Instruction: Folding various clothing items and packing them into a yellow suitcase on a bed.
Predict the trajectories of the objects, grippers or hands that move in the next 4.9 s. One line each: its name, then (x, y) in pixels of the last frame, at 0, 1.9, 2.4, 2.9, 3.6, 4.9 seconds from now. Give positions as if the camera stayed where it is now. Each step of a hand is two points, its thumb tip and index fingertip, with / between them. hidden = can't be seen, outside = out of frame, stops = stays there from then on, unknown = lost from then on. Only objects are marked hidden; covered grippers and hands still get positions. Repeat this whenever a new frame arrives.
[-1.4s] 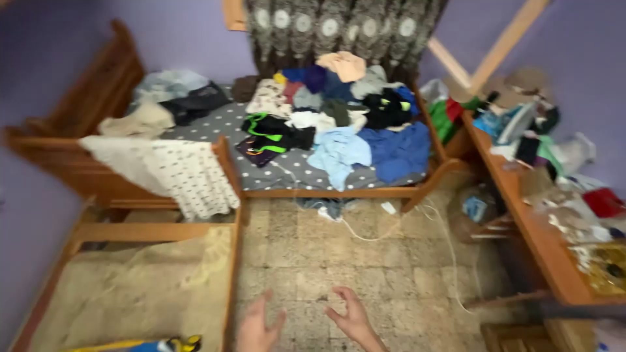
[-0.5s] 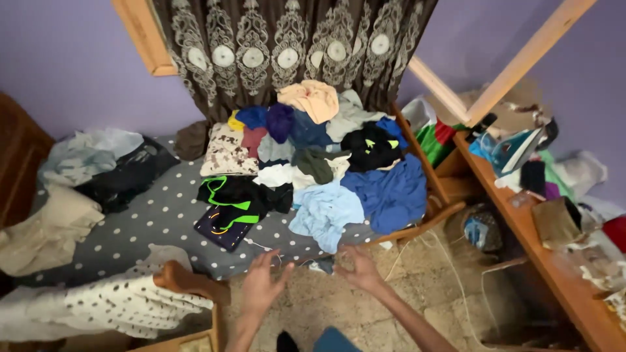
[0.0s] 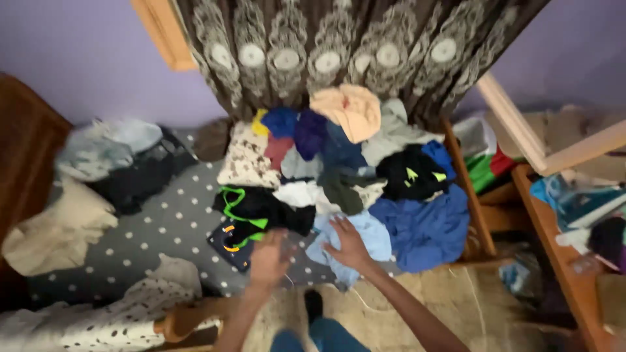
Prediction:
blue and white jersey: (280, 121) (262, 102) hidden hidden outside outside
left hand: (295, 261)/(287, 237) (276, 127)/(268, 125) unknown

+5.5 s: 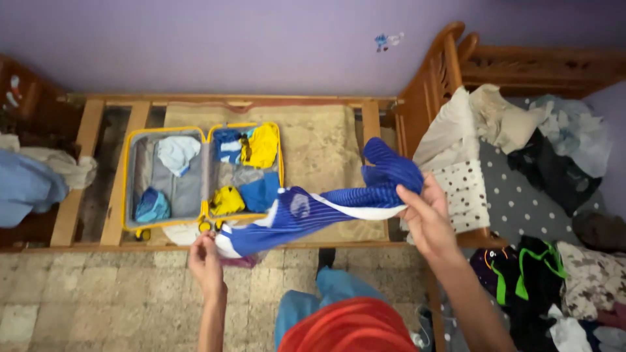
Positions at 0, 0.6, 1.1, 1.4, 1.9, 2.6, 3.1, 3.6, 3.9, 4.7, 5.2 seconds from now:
blue and white jersey: (328, 208) (351, 133) (330, 127) (315, 144) (286, 161) (307, 151) (315, 124) (323, 131) (331, 151) (336, 220) (327, 155)
left hand: (210, 238)/(211, 231) (331, 180)/(310, 143) (265, 156)/(254, 131) (264, 147)/(266, 118) (294, 163)/(289, 123) (284, 167)/(290, 149) (260, 146)/(257, 136) (262, 139)/(259, 139) (278, 174)/(269, 170) (283, 239)/(280, 234) (291, 136)/(287, 123)
right hand: (401, 188)/(406, 174) (375, 124)/(374, 100) (395, 120)/(402, 114) (373, 152)/(390, 143) (308, 159)/(308, 141) (328, 142)/(334, 135) (358, 91)/(365, 84) (373, 102)/(378, 107) (377, 116)/(388, 119) (389, 217)/(387, 212) (360, 137)/(364, 130)

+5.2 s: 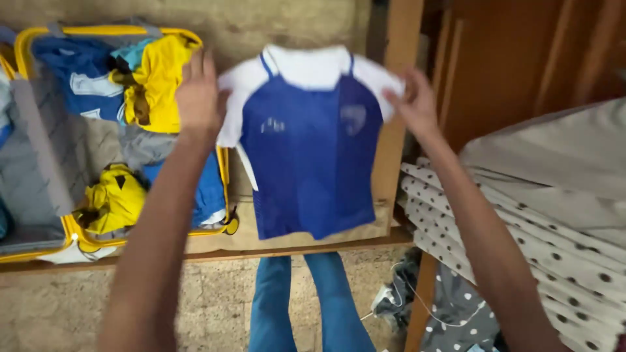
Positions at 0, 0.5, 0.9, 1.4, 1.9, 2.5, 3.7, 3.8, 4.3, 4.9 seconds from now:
blue and white jersey: (311, 142) (292, 122) (292, 140) (292, 155) (293, 182) (290, 161) (294, 143) (285, 141) (280, 143) (293, 149)
left hand: (230, 95)/(215, 64) (287, 206)/(264, 186) (263, 217)/(258, 214) (248, 236)/(248, 236) (240, 268)/(238, 269) (257, 211)/(249, 204) (273, 178)/(263, 165) (265, 171)/(253, 157) (257, 156)/(250, 145) (267, 125)/(245, 95)
right hand: (383, 100)/(394, 81) (330, 189)/(348, 174) (323, 217)/(332, 214) (331, 223)/(340, 219) (343, 249)/(348, 243) (338, 196)/(341, 198) (345, 130)/(362, 124) (331, 138)/(341, 130) (300, 163)/(298, 147) (308, 121)/(321, 103)

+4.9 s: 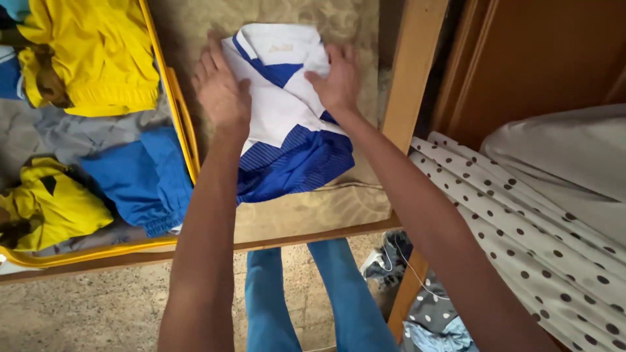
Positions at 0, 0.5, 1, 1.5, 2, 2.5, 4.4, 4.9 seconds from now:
blue and white jersey: (286, 117) (287, 167) (283, 168) (300, 174) (240, 179) (239, 180) (104, 101) (104, 101)
left hand: (247, 81)/(208, 31) (240, 203)/(232, 165) (249, 196)/(224, 172) (262, 188)/(216, 171) (238, 211)/(209, 197) (229, 197)/(210, 195) unknown
right hand: (307, 75)/(327, 48) (342, 176)/(346, 169) (321, 171)/(347, 144) (343, 168)/(354, 165) (230, 221)/(256, 190) (251, 195)/(266, 185) outside outside

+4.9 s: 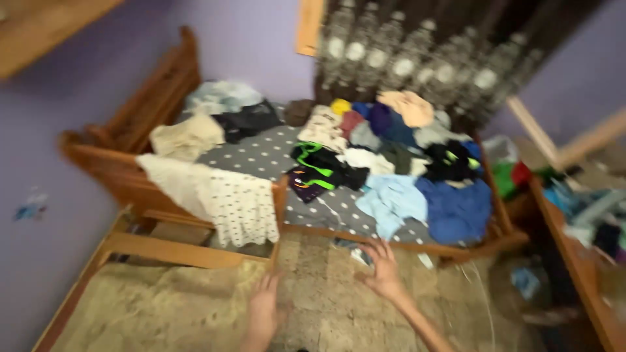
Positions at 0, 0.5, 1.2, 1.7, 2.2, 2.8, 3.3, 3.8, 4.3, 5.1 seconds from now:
black jacket with neon green trim: (321, 166) (321, 166) (321, 166) (321, 166) (359, 176) (334, 192) (263, 264) outside outside outside
left hand: (292, 304)/(281, 272) (365, 200)/(352, 178) (361, 136)/(350, 123) (357, 162)/(350, 148) (363, 166)/(360, 170) (341, 182)/(329, 174) (249, 270)/(239, 273) outside outside outside
right hand: (356, 277)/(361, 249) (405, 228)/(412, 199) (379, 148)/(384, 136) (372, 180)/(374, 174) (401, 247)/(401, 241) (343, 197)/(341, 200) (263, 232)/(266, 199) outside/(185, 345) outside outside

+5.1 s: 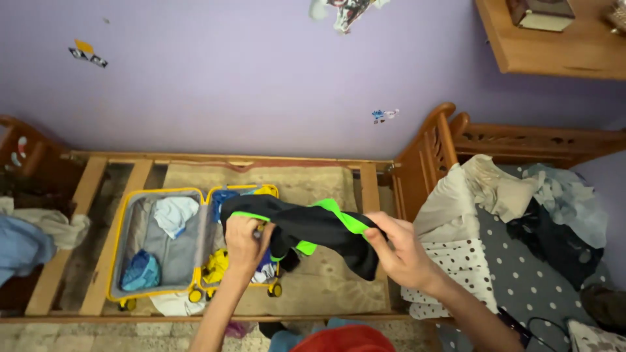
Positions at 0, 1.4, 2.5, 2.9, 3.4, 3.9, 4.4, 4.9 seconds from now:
black jacket with neon green trim: (308, 230) (369, 236) (290, 221) (296, 222) (303, 207) (294, 204) (289, 210) (285, 200)
left hand: (273, 225)/(258, 218) (294, 290)/(305, 273) (269, 276)/(271, 261) (273, 278)/(273, 274) (305, 249)/(289, 236) (306, 246)/(284, 230) stops
right hand: (365, 230)/(358, 223) (459, 219)/(455, 223) (308, 269)/(316, 256) (325, 271)/(324, 263) (357, 240)/(355, 231) (297, 186)/(301, 181) (307, 184)/(307, 181) (288, 174)/(292, 174)

